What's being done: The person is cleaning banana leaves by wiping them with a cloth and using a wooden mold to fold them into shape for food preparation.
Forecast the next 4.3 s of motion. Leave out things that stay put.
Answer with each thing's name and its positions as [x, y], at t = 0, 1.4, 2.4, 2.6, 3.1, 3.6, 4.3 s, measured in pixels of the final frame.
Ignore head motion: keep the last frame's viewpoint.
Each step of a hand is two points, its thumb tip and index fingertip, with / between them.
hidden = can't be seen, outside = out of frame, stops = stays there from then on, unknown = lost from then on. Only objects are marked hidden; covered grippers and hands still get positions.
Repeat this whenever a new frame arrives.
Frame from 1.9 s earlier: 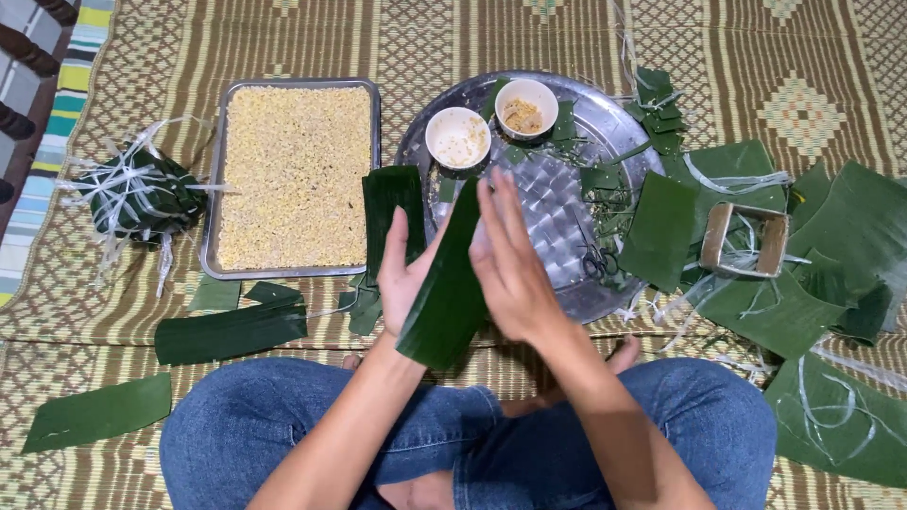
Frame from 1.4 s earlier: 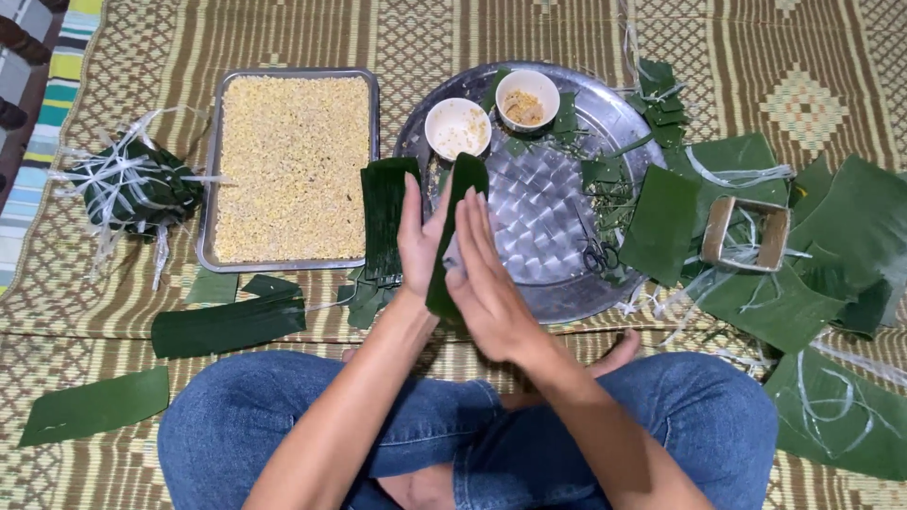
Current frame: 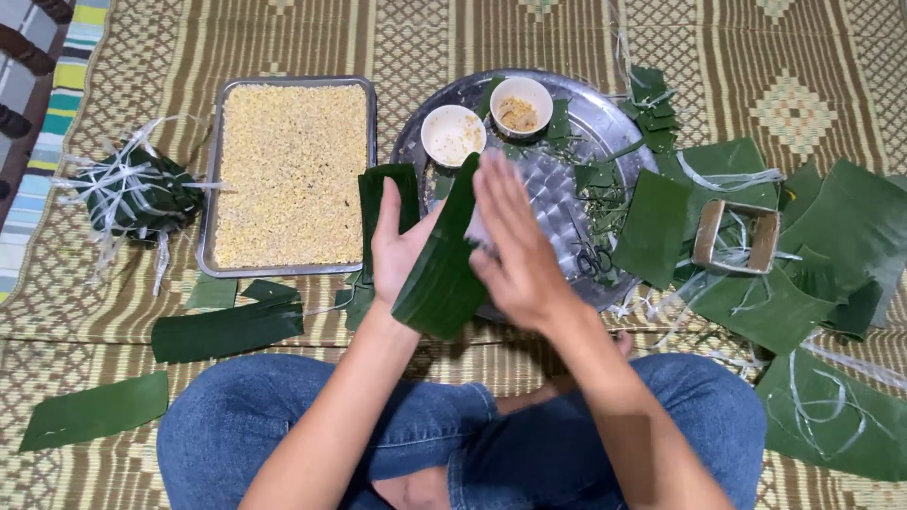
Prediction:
cut banana leaf piece: [444, 258] [499, 260] [472, 269] [473, 257] [483, 266] [480, 230] [489, 244]
small lilac wiping cloth: [478, 227] [586, 242] [478, 220] [465, 239] [496, 202] [582, 166] [491, 263]
left hand: [389, 185]/[468, 181] [506, 253]/[529, 244] [412, 198]/[492, 190] [407, 198]/[491, 189] [444, 212]/[493, 213] [476, 251]/[477, 187] [506, 318]/[482, 278]
right hand: [471, 253]/[472, 167] [550, 224]/[549, 210] [476, 222]/[477, 165] [468, 243]/[456, 185] [499, 214]/[494, 164] [582, 181]/[592, 138] [490, 269]/[482, 253]

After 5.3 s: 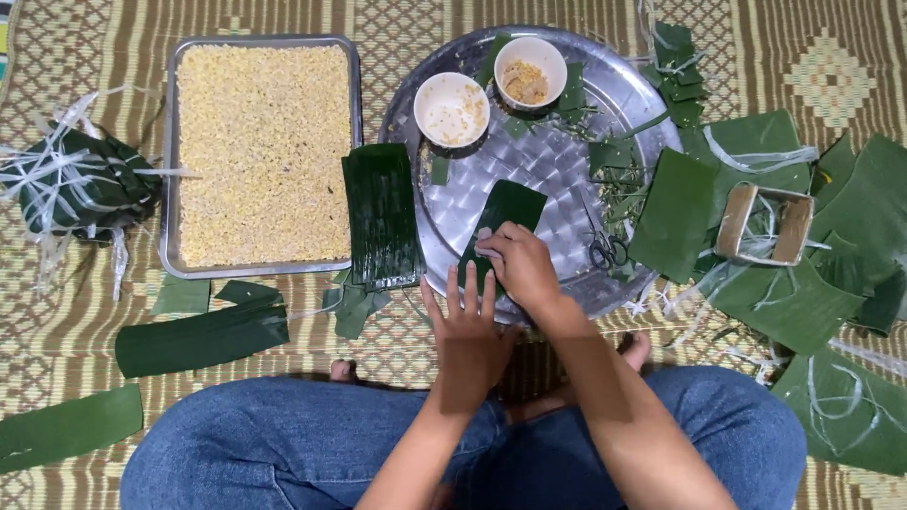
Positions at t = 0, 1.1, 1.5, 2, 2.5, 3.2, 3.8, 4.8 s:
cut banana leaf piece: [500, 229] [502, 233] [506, 259] [515, 281] [511, 235] [510, 232] [610, 208] [721, 206]
cut banana leaf piece: [383, 215] [383, 215] [383, 215] [383, 215] [383, 215] [383, 215] [383, 215] [390, 193]
small lilac wiping cloth: [486, 242] [506, 257] [579, 197] [643, 215] [490, 262] [486, 242] [818, 143] [788, 146]
left hand: [523, 326]/[490, 276] [521, 330]/[491, 274] [508, 332]/[489, 293] [467, 284]/[457, 274] [481, 280]/[477, 293] [481, 283]/[479, 298] [553, 261]/[547, 251] [422, 229]/[384, 217]
right hand: [492, 258]/[478, 250] [513, 271]/[504, 268] [582, 196]/[569, 188] [641, 222]/[638, 201] [504, 270]/[489, 264] [491, 251]/[479, 240] [817, 157]/[847, 125] [802, 158]/[813, 133]

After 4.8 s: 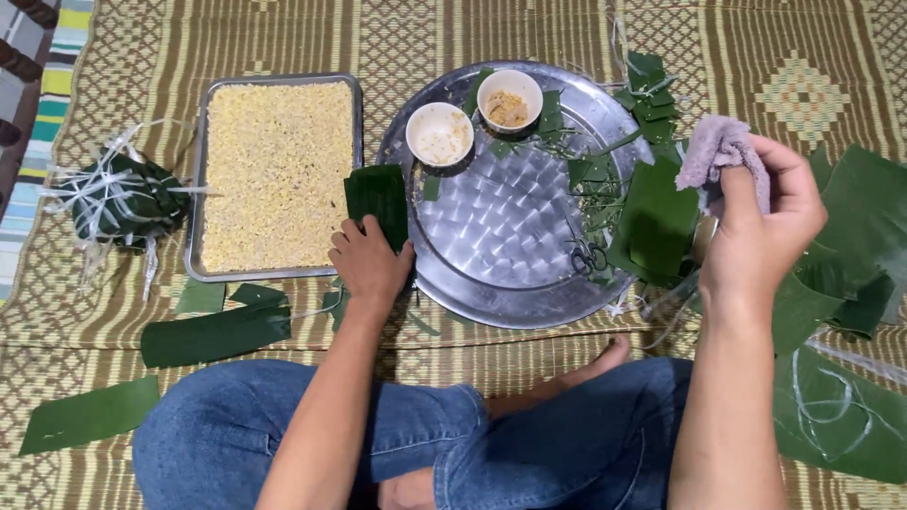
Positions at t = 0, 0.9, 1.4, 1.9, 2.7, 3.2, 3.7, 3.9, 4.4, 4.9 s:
cut banana leaf piece: [377, 210] [438, 214] [496, 262] [504, 251] [501, 252] [503, 249] [496, 261] [501, 253] stops
small lilac wiping cloth: [720, 156] [647, 183] [601, 211] [500, 267] [511, 233] [479, 257] [505, 217] [481, 246] [505, 243] [525, 209]
left hand: [406, 243]/[371, 232] [390, 231]/[399, 225] [471, 285]/[455, 258] [480, 289]/[454, 268] [478, 289]/[452, 272] [470, 281]/[452, 272] [471, 282]/[452, 275] [471, 285]/[452, 277] [470, 278]/[451, 271] [480, 282]/[450, 273]
right hand: [733, 166]/[741, 143] [661, 192]/[667, 169] [613, 219]/[605, 192] [502, 288]/[497, 283] [505, 243]/[503, 236] [478, 264]/[473, 256] [501, 217]/[500, 207] [478, 257]/[474, 249] [508, 259]/[507, 252] [524, 212]/[522, 202]

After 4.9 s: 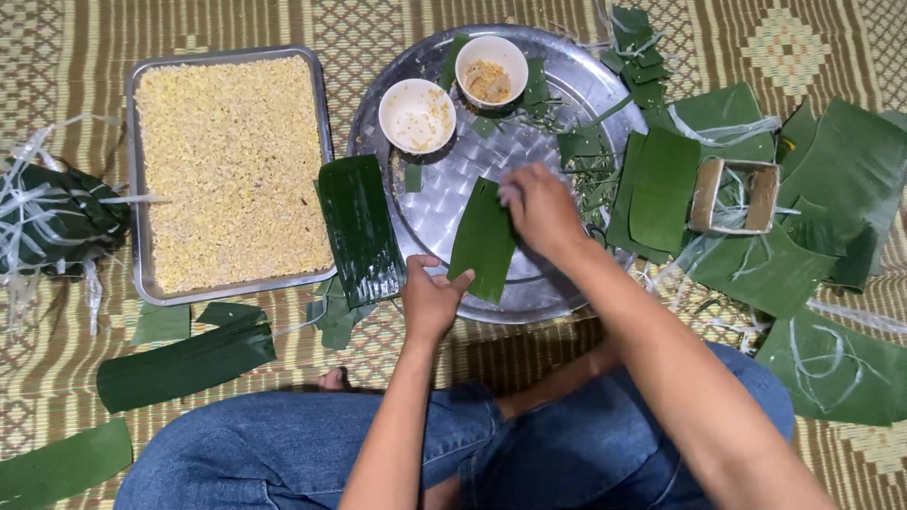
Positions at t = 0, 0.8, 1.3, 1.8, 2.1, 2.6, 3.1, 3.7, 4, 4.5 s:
cut banana leaf piece: [486, 239] [489, 233] [482, 233] [488, 216] [490, 216] [481, 226] [464, 252] stops
small lilac wiping cloth: [507, 194] [458, 247] [515, 155] [620, 190] [596, 193] [568, 212] [531, 242] [476, 234] [481, 223] [476, 217]
left hand: [468, 274]/[435, 267] [464, 278]/[435, 265] [455, 268]/[441, 258] [462, 277]/[455, 255] [462, 279]/[452, 258] [460, 279]/[451, 263] [447, 290]/[438, 280] [454, 290]/[446, 283] [458, 293]/[450, 287] [461, 298]/[453, 291]
right hand: [507, 197]/[504, 186] [466, 250]/[462, 248] [521, 152]/[517, 141] [641, 191]/[638, 167] [615, 191]/[610, 170] [574, 182]/[572, 193] [548, 175]/[533, 208] [486, 230]/[488, 205] [463, 273]/[457, 248] [462, 253]/[451, 224]

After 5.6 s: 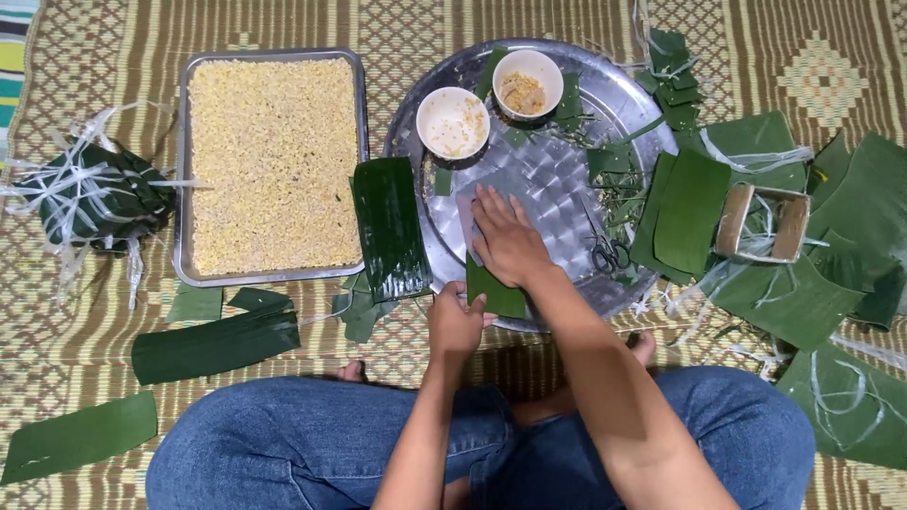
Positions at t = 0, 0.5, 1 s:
cut banana leaf piece: [493, 269] [494, 240] [506, 224]
small lilac wiping cloth: [490, 207] [620, 185] [497, 246]
left hand: [481, 299]/[470, 292] [496, 293]/[496, 273] [517, 334]/[491, 290]
right hand: [476, 237]/[475, 203] [641, 208]/[655, 176] [471, 278]/[486, 246]

